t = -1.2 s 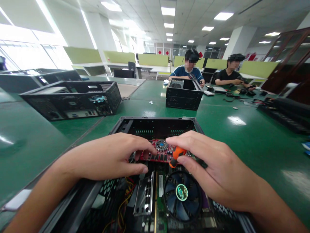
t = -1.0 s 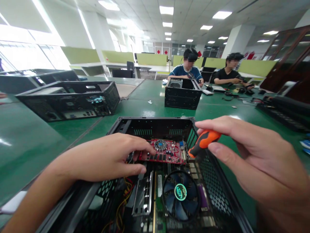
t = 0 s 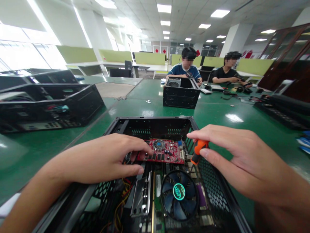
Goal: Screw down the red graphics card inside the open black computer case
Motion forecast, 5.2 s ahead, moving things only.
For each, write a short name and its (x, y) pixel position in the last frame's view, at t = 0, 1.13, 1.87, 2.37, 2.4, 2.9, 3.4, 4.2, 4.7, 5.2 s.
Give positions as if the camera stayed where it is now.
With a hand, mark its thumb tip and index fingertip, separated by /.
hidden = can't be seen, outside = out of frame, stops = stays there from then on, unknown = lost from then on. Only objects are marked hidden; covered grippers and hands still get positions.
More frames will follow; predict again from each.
orange and black screwdriver: (197, 155) (196, 154) (196, 154) (173, 198) (172, 198) (165, 202) (169, 209) (173, 154) (172, 157) (172, 163)
right hand: (204, 145)/(186, 144) (202, 145)/(184, 142) (203, 149)/(182, 140) (177, 185)/(149, 197) (176, 186)/(148, 197) (169, 193)/(145, 210) (173, 195)/(154, 218) (182, 149)/(165, 147) (180, 151)/(162, 151) (168, 163)/(158, 161)

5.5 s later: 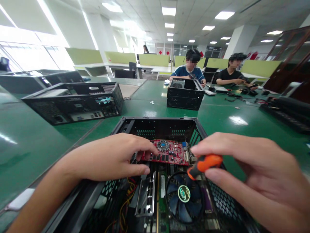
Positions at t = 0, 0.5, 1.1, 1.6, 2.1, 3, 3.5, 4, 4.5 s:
orange and black screwdriver: (200, 168) (197, 179) (195, 192) (178, 196) (179, 205) (182, 208) (179, 159) (179, 161) (208, 146)

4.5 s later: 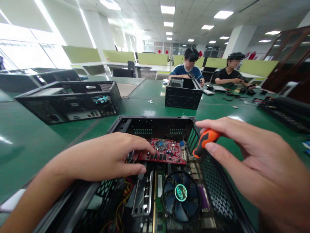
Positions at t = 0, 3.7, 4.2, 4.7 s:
orange and black screwdriver: (202, 145) hidden (178, 201) (168, 198)

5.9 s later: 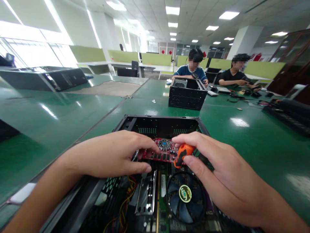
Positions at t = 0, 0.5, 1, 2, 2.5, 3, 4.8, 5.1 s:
orange and black screwdriver: (181, 157) (182, 157) (182, 153) (184, 157) (207, 141) (206, 153) (220, 201) (219, 197)
right hand: (188, 151)/(169, 149) (182, 155)/(169, 152) (186, 151)/(167, 142) (182, 152)/(166, 146) (209, 139)/(195, 130) (212, 146)/(194, 147) (216, 208)/(208, 196) (205, 213)/(210, 205)

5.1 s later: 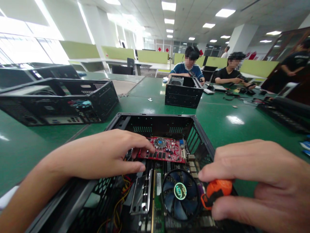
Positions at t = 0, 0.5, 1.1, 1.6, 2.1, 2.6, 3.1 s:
orange and black screwdriver: (212, 195) (169, 202) (168, 209) (173, 155) (172, 157) (172, 156) (173, 155)
right hand: (198, 212)/(203, 205) (173, 210)/(152, 206) outside/(155, 210) (183, 148)/(163, 144) (183, 152)/(164, 150) (180, 152)/(160, 145) (183, 148)/(160, 140)

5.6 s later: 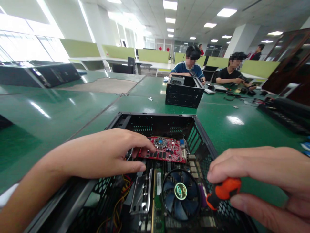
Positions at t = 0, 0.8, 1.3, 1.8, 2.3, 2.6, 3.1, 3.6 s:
orange and black screwdriver: (219, 195) (170, 200) (170, 202) (167, 195) (175, 155) (173, 157) (173, 158) (183, 147)
right hand: (219, 192)/(213, 198) (165, 204)/(146, 192) (167, 213)/(146, 199) (167, 193)/(136, 175) (183, 148)/(162, 146) (180, 151)/(160, 149) (177, 155)/(159, 150) (193, 141)/(173, 130)

